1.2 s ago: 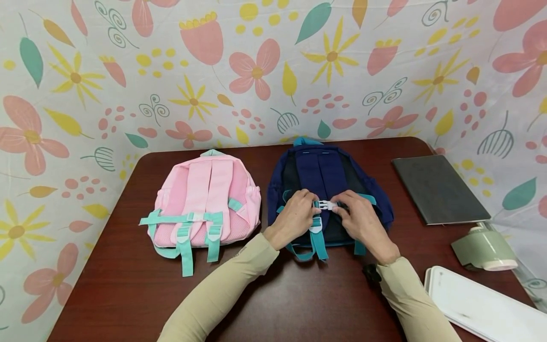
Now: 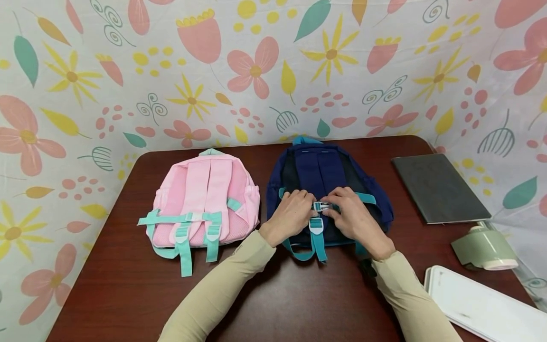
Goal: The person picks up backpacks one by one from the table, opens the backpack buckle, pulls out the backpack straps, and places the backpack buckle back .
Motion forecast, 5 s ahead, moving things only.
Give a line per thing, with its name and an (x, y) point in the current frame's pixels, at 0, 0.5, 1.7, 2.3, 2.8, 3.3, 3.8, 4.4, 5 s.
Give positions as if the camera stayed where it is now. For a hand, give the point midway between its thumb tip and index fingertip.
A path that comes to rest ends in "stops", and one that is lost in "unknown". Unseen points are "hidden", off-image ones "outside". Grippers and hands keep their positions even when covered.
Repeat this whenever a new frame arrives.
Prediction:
teal chest strap of the navy backpack: (303, 204) (304, 204) (305, 204) (306, 204) (312, 204) stops

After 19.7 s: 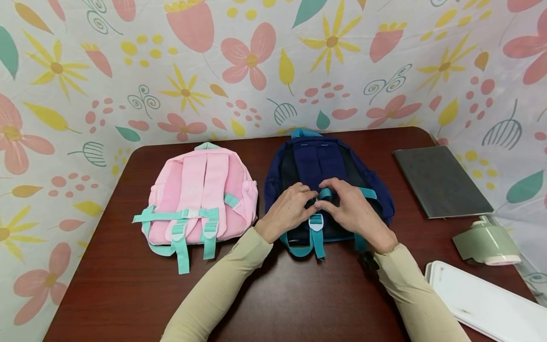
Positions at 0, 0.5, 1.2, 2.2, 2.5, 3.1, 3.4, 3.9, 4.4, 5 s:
teal chest strap of the navy backpack: (326, 193) (329, 192) (329, 191) (325, 194) (325, 191) (330, 187) (331, 186) (328, 193) (330, 178) (303, 180)
right hand: (328, 195) (330, 194) (329, 196) (325, 198) (328, 197) (333, 190) (338, 185) (340, 186) (341, 187) (330, 195)

